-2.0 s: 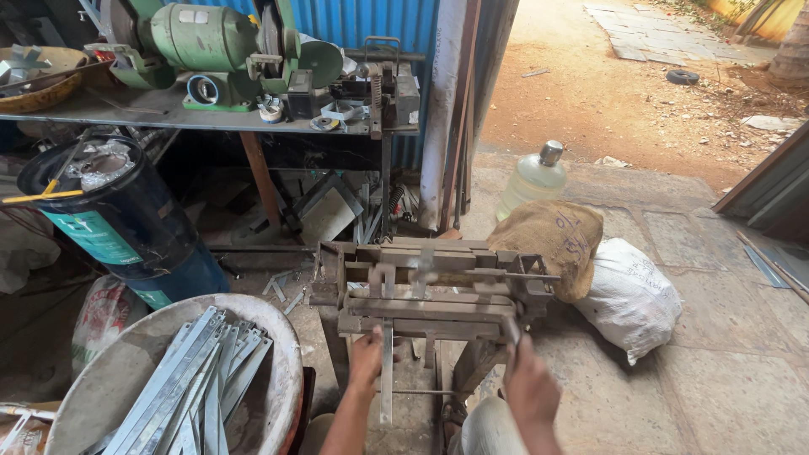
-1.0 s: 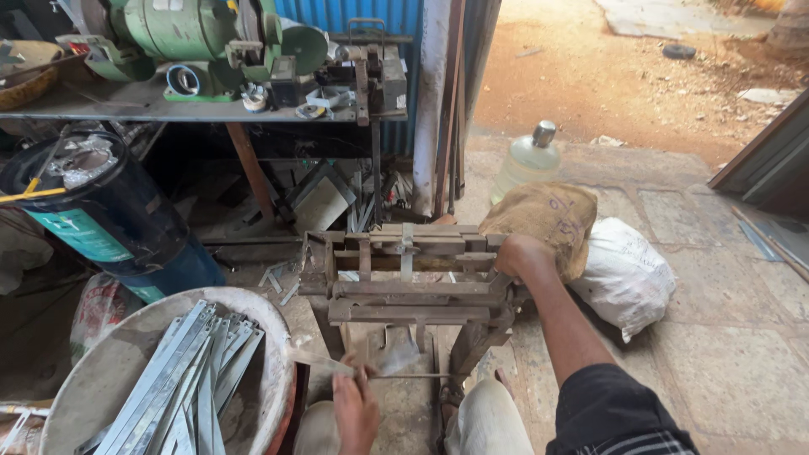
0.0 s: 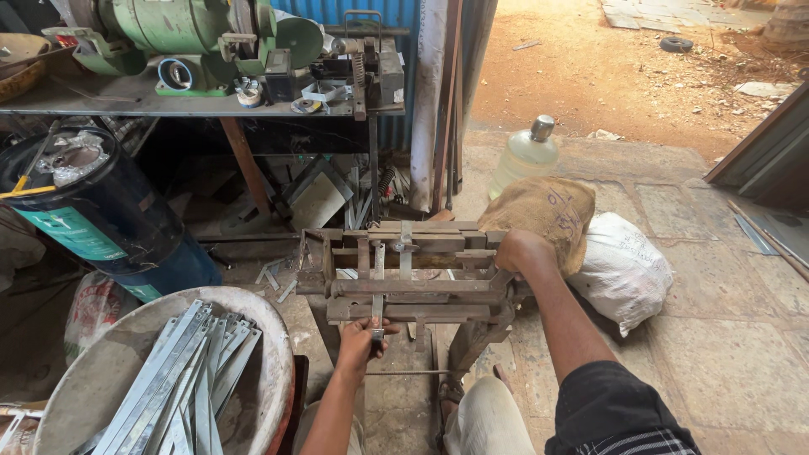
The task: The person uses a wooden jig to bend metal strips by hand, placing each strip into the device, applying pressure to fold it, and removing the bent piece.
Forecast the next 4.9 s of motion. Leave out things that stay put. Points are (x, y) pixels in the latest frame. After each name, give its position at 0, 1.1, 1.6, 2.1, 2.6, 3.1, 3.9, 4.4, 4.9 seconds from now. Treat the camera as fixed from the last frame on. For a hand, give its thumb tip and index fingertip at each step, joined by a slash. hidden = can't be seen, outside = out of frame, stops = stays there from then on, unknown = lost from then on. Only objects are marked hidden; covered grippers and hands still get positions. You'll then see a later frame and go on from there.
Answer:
galvanized metal strip: (378, 298) (378, 299) (379, 299) (377, 310) (374, 282) (336, 355) (466, 368) (440, 370) hidden
bending jig lever handle: (508, 257) (507, 256) (508, 256) (499, 328) (507, 263) (507, 250) (501, 256) (505, 255) (507, 254)
left hand: (377, 316)/(386, 324) (379, 321)/(388, 322) (378, 320)/(388, 321) (358, 317)/(374, 323) (379, 315)/(373, 298) (336, 364)/(347, 371) (464, 351)/(464, 376) (443, 381)/(445, 389) outside/(579, 453)
right hand: (507, 259)/(513, 272) (507, 259)/(513, 271) (510, 258)/(514, 269) (493, 337)/(504, 334) (504, 263)/(510, 267) (502, 262)/(511, 270) (500, 260)/(506, 267) (491, 255)/(508, 263) (493, 258)/(509, 262)

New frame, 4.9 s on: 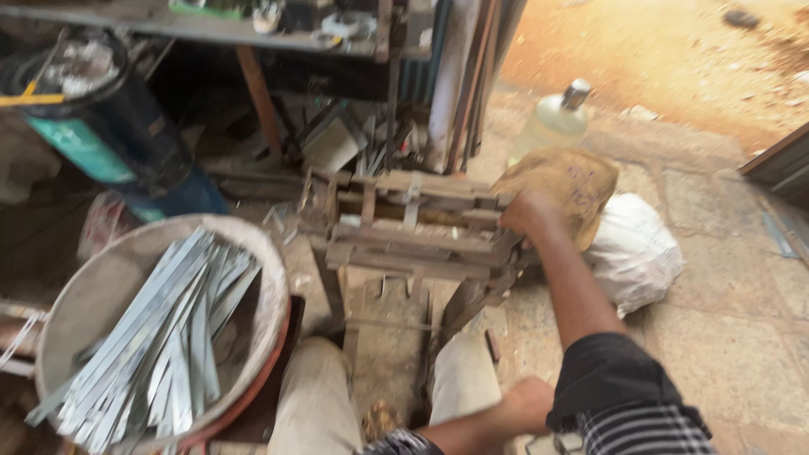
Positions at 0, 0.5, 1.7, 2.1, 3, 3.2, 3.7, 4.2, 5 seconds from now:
galvanized metal strip: hidden hidden (162, 303) (177, 284) (367, 318) (369, 317) (373, 272) stops
bending jig lever handle: (514, 219) (510, 217) (515, 220) (513, 220) (515, 217) (515, 216) (516, 217) (518, 216) (510, 274)
left hand: (559, 422)/(556, 417) (486, 386)/(483, 364) (183, 318)/(169, 317) (173, 304)/(169, 307) (372, 311)/(379, 308) (379, 286)/(385, 285) (379, 258)/(384, 270) stops
right hand: (500, 222)/(516, 227) (509, 219)/(514, 229) (506, 222)/(515, 235) (510, 223)/(515, 232) (512, 218)/(517, 231) (513, 218)/(518, 232) (517, 217)/(520, 230) (517, 218)/(522, 230) (501, 266)/(517, 268)

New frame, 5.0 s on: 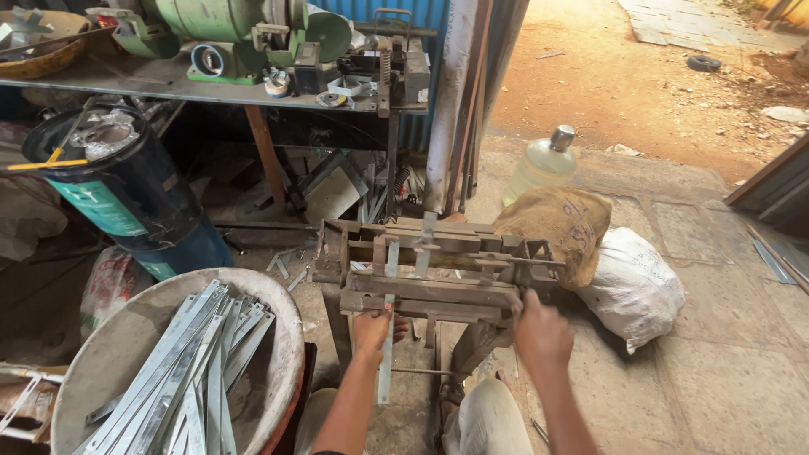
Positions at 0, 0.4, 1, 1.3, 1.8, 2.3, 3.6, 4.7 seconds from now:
galvanized metal strip: (388, 322) (392, 331) (384, 306) (329, 369) (385, 358) (392, 310) (393, 292) (394, 288)
bending jig lever handle: (523, 313) (520, 330) (528, 259) (527, 260) (528, 259) (528, 257) (526, 261) (530, 313)
left hand: (388, 301)/(396, 316) (359, 313)/(361, 305) (398, 318)/(387, 313) (359, 376)/(343, 353) (383, 381)/(393, 388) (393, 331)/(400, 337) (393, 313)/(401, 315) (378, 314)/(377, 298)
right hand: (514, 306)/(530, 307) (514, 335)/(524, 339) (520, 262)/(526, 271) (527, 261)/(530, 271) (527, 260)/(532, 270) (528, 258)/(532, 267) (528, 260)/(530, 264) (517, 308)/(530, 305)

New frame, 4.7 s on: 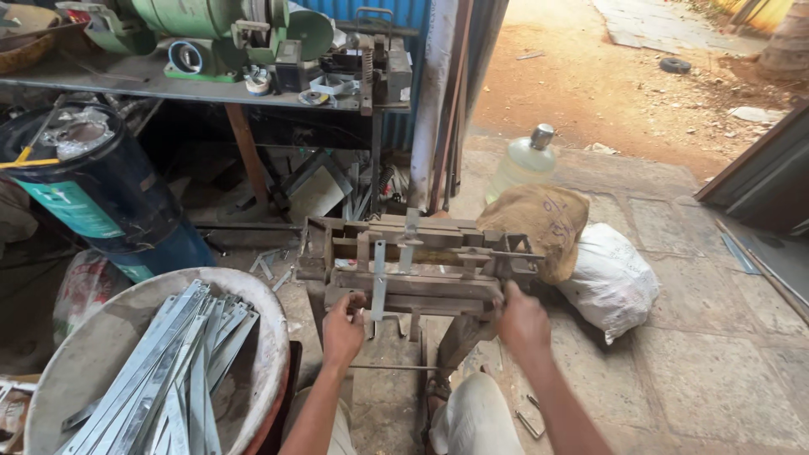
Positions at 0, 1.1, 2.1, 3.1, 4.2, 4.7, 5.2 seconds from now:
galvanized metal strip: (378, 286) (346, 347) hidden hidden hidden hidden hidden
galvanized metal strip: hidden hidden hidden hidden (194, 394) (367, 351) (370, 350)
bending jig lever handle: (509, 307) (503, 253) stops
left hand: (362, 312)/(361, 297) (340, 322)/(346, 347) (585, 443)/(591, 422) (196, 389)/(160, 389) (212, 422)/(206, 419) (360, 395)/(365, 400) (368, 375)/(370, 383)
right hand: (497, 302)/(509, 299) (502, 257)/(506, 265) (503, 260)/(504, 255) (518, 271)/(526, 281) (506, 257)/(509, 268) (511, 259)/(512, 269) (512, 259)/(514, 273)

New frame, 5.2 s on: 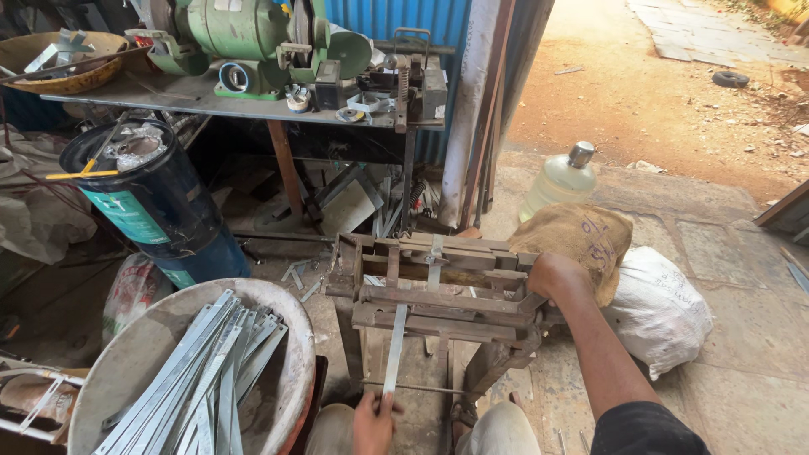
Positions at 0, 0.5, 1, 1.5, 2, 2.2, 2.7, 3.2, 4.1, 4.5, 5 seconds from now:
galvanized metal strip: (392, 368) (400, 341) (400, 337) (401, 336) (402, 352) (398, 352) (400, 311) (373, 363) (396, 354) (401, 308) (398, 308)
bending jig lever handle: (540, 279) (538, 279) (538, 278) (538, 278) (530, 361) (528, 352) (534, 280) stops
left hand: (389, 394)/(391, 402) (404, 326)/(412, 335) (406, 317)/(412, 332) (407, 317)/(412, 331) (387, 322)/(384, 329) (366, 338)/(368, 328) (410, 331)/(395, 325) (390, 399)/(393, 394) (394, 376)/(401, 391) (400, 323)/(407, 339) (398, 327)/(406, 335)
right hand: (544, 283)/(545, 298) (540, 279)/(542, 292) (539, 279)/(543, 294) (540, 278)/(542, 291) (522, 360)/(538, 363) (520, 360)/(541, 357) (518, 282)/(534, 290) (522, 281)/(534, 290) stops

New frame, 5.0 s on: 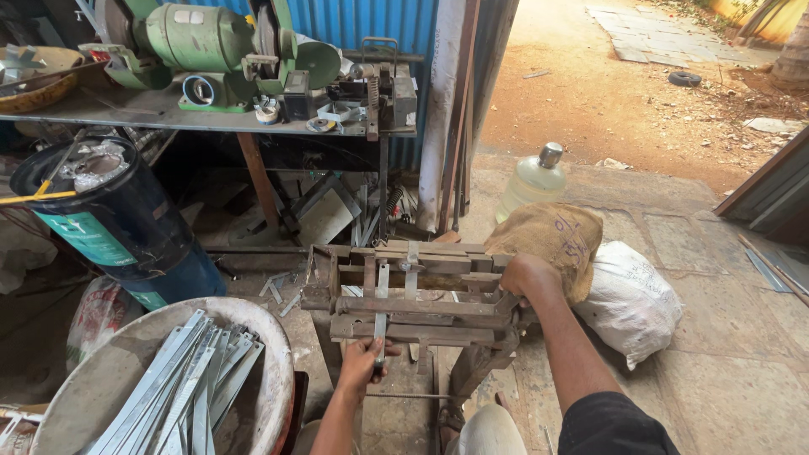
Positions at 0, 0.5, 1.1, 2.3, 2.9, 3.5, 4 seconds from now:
galvanized metal strip: (380, 318) (382, 319) (381, 318) (340, 351) (490, 435) hidden hidden
bending jig lever handle: (513, 281) (514, 282) (521, 301) (510, 281) stops
left hand: (380, 338)/(389, 346) (380, 338)/(390, 344) (379, 338)/(388, 344) (345, 366)/(352, 367) (490, 445)/(485, 438) outside/(631, 448) outside/(645, 442)
right hand: (505, 284)/(514, 293) (509, 285)/(516, 295) (507, 299)/(522, 294) (509, 284)/(516, 297) (512, 298)/(518, 306) (511, 287)/(513, 299) (518, 284)/(517, 291)

